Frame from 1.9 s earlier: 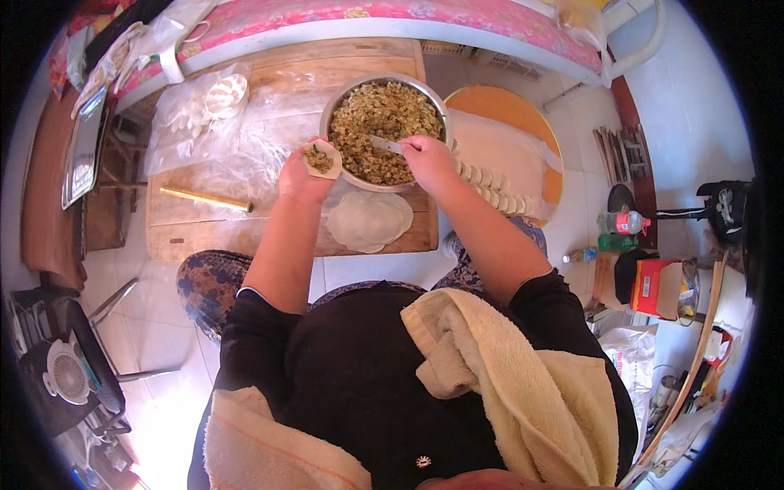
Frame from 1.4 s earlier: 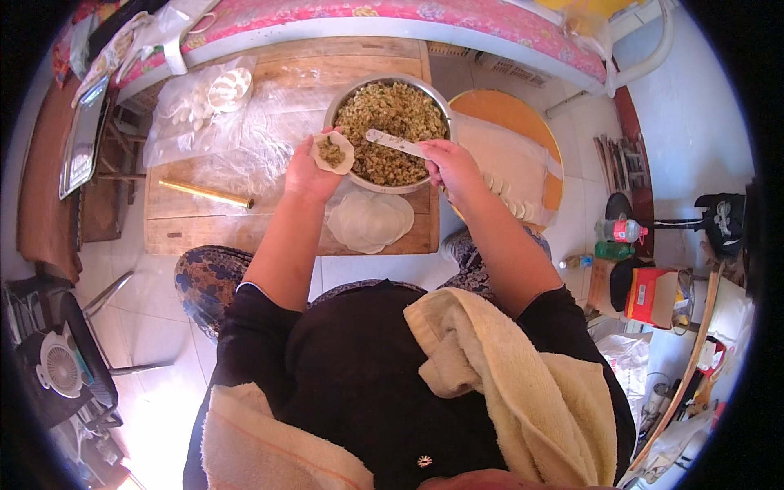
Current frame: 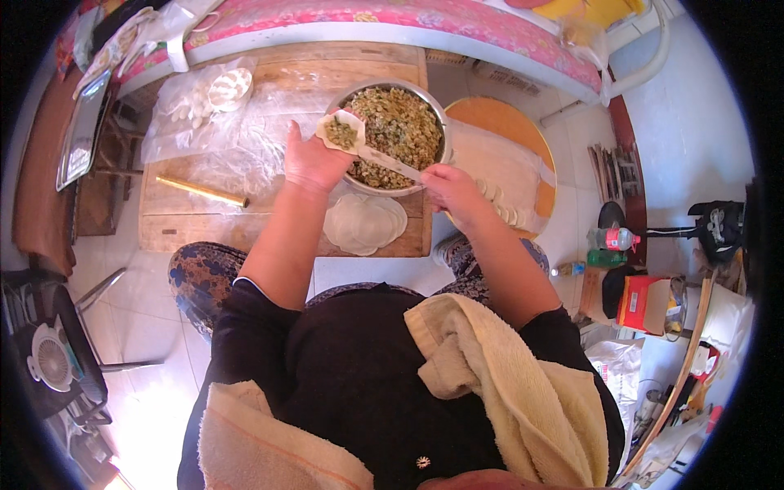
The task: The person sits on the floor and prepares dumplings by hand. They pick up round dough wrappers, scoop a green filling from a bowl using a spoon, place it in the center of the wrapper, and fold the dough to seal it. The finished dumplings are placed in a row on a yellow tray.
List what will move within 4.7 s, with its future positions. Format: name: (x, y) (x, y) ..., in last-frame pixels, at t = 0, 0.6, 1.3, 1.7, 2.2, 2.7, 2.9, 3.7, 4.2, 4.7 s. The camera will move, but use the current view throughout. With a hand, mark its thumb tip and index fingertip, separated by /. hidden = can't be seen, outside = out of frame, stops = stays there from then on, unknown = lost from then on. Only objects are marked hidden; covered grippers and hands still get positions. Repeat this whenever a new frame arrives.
round dumpling wrapper: (342, 132) (368, 141) (332, 207) (351, 252) (346, 272) (343, 248) (346, 254) (361, 271) (358, 267) (351, 227)
left hand: (292, 123)/(339, 108) (319, 119)/(374, 114) (266, 166)/(338, 168) (281, 201)/(368, 208) (370, 289)/(360, 219) (363, 261)/(368, 226) (367, 267)/(371, 230) (366, 269)/(376, 255) (368, 260)/(377, 244) (337, 232)/(338, 221)
right hand: (424, 176)/(421, 184) (434, 166)/(429, 167) (410, 172)/(416, 149) (373, 278)/(376, 279) (364, 267)/(361, 252) (361, 260)/(353, 246) (359, 257)/(355, 244) (356, 261)/(346, 250) (342, 261)/(333, 254) (370, 253)/(362, 225)

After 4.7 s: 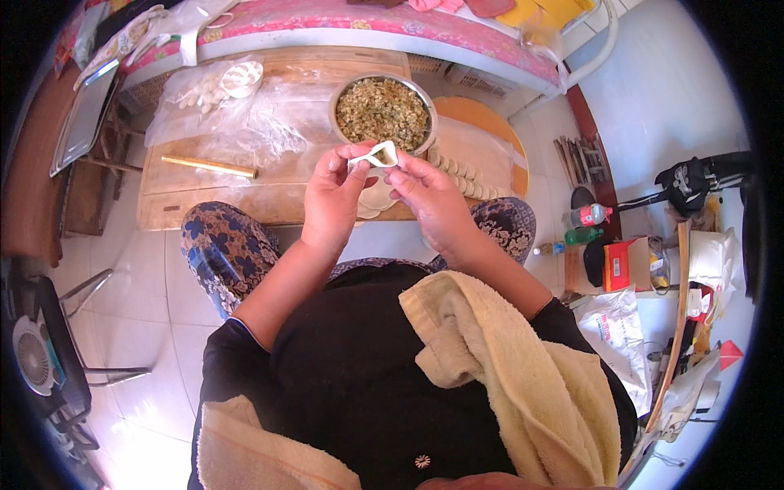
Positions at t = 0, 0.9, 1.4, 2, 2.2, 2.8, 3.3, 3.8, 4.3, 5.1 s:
round dumpling wrapper: (377, 157) (381, 171) (392, 178) (386, 172) (391, 176) (389, 178) (390, 187) (399, 199) (404, 199) (420, 194)
left hand: (365, 162)/(367, 152) (388, 183)/(369, 131) (396, 188)/(403, 159) (388, 178)/(394, 154) (394, 181)/(399, 155) (401, 186)/(404, 157) (410, 195)/(414, 159) (416, 211)/(425, 185) (421, 212)/(432, 201) (421, 206)/(430, 192)
right hand: (396, 175)/(385, 158) (400, 172)/(398, 156) (395, 176)/(385, 155) (416, 186)/(420, 169) (417, 183)/(423, 174) (416, 183)/(418, 174) (411, 195)/(410, 187) (414, 197)/(414, 186) (418, 205)/(415, 195) (411, 209)/(397, 173)

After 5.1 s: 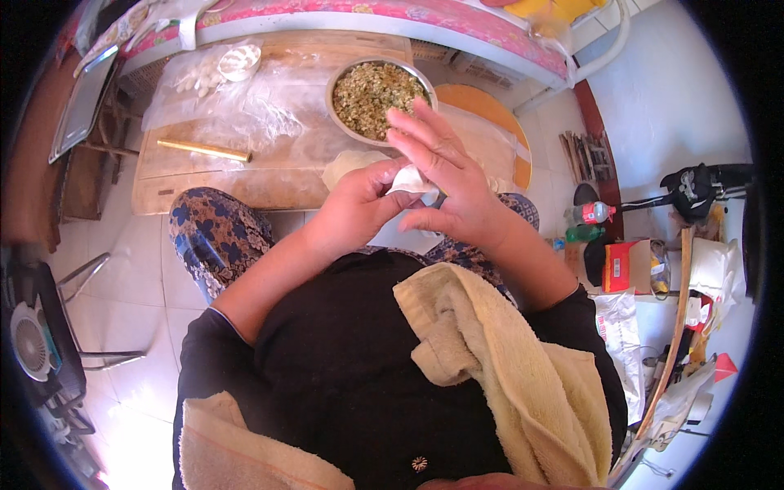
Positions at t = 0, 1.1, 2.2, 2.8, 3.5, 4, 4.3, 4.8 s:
flat metal filling spoon: hidden (426, 118) (426, 118) (426, 118) (393, 106) (395, 119) (394, 117) (390, 110)
round dumpling wrapper: (410, 181) (484, 171) (492, 174) hidden hidden hidden hidden hidden
round dumpling wrapper: hidden hidden hidden (355, 179) (346, 181) (347, 184) (327, 151) (325, 136)
left hand: (412, 194)/(422, 181) (270, 165)/(281, 170) (285, 166)/(291, 172) (359, 181)/(342, 180) (335, 181)/(326, 169) (335, 185)/(329, 183) (321, 138)/(329, 141) (313, 123)/(331, 115)
right hand: (399, 197)/(384, 158) (486, 170)/(484, 170) (489, 168)/(491, 166) (435, 110)/(437, 104) (406, 114)/(402, 115) (404, 120)/(399, 120) (402, 118)/(393, 120) (405, 114)/(396, 113)

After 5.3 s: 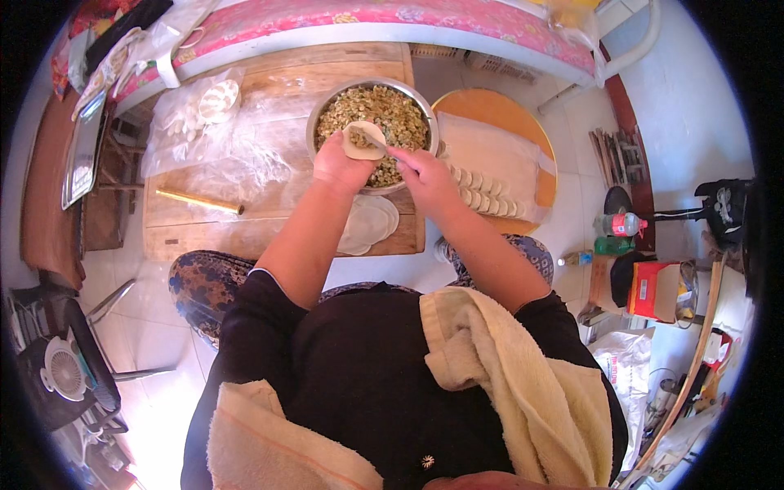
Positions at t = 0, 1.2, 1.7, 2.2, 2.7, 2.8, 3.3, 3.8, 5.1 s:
flat metal filling spoon: (379, 146) hidden hidden hidden hidden hidden hidden hidden (388, 199)
round dumpling wrapper: (364, 140) (330, 180) (337, 228) (330, 263) (329, 239) (332, 242) (348, 256) (352, 263) (357, 234)
left hand: (338, 133)/(362, 120) (274, 149)/(336, 143) (328, 240)/(355, 197) (356, 271)/(312, 191) (351, 251)/(357, 212) (352, 253)/(358, 216) (350, 255)/(365, 232) (355, 255)/(369, 239) (348, 245)/(359, 224)
right hand: (402, 166)/(392, 150) (385, 185)/(386, 165) (355, 233)/(368, 224) (348, 265)/(342, 244) (349, 254)/(336, 241) (348, 252)/(336, 240) (345, 250)/(344, 242) (335, 253)/(327, 248) (354, 251)/(351, 223)

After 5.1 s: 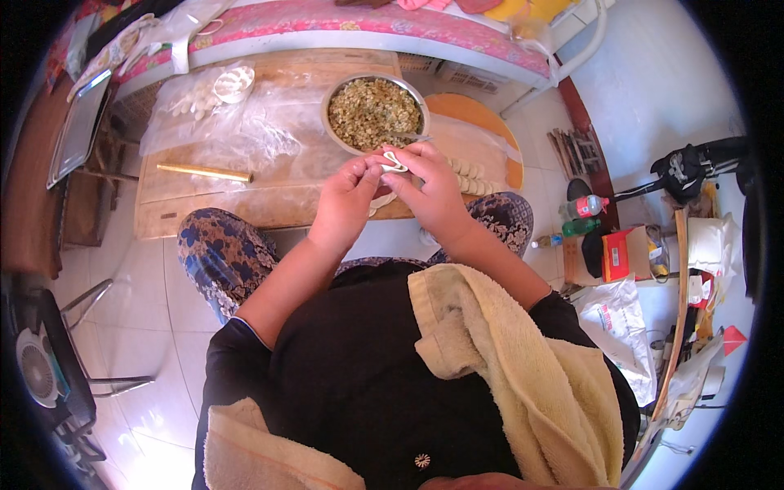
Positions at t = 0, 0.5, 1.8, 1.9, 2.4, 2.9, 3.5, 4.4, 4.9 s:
round dumpling wrapper: (392, 163) (387, 181) (392, 175) (392, 177) (396, 181) (399, 183) (406, 194) (419, 187) (480, 180)
left hand: (385, 172)/(392, 156) (395, 187)/(376, 133) (404, 183)/(407, 153) (404, 184)/(408, 154) (411, 193)/(416, 161) (415, 196)/(412, 146) (422, 210)/(432, 174) (426, 200)/(433, 195) (403, 202)/(404, 197)
right hand: (391, 175)/(388, 153) (392, 177)/(387, 160) (419, 177)/(424, 170) (420, 179)/(423, 171) (419, 184)/(422, 176) (416, 191)/(417, 181) (416, 193)/(418, 183) (414, 191)/(408, 173) (495, 157)/(479, 156)

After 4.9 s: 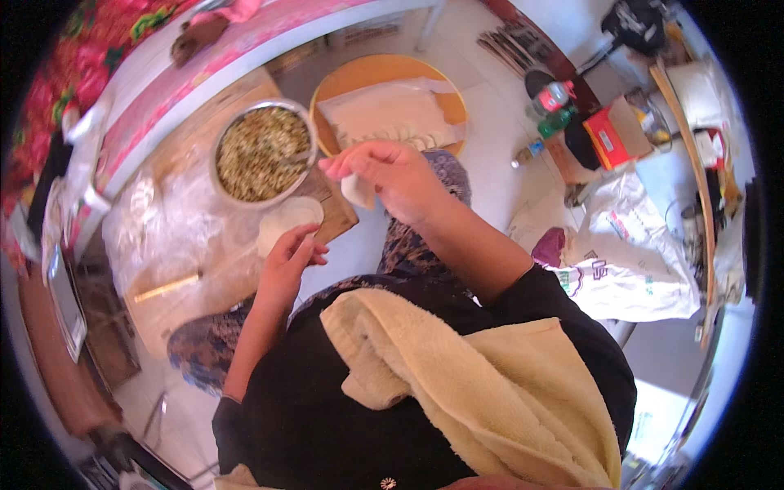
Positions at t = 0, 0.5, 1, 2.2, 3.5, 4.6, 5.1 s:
flat metal filling spoon: (298, 157) (298, 157) (298, 157) (298, 157) (286, 153) (269, 157) (256, 166)
round dumpling wrapper: (358, 190) (457, 129) (447, 140) hidden hidden hidden hidden
round dumpling wrapper: hidden hidden hidden (289, 236) (220, 252) (247, 202) (255, 168)
left hand: (311, 240)/(316, 228) (326, 243)/(327, 244) (330, 239)/(330, 240) (293, 227)/(280, 234) (210, 250)/(212, 244) (226, 200)/(238, 183) (232, 174)/(244, 154)
right hand: (361, 154)/(344, 162) (455, 127)/(451, 127) (450, 136)/(449, 133) (321, 129)/(321, 128) (306, 149)/(305, 151) (282, 154)/(278, 156) (283, 175)/(269, 168)

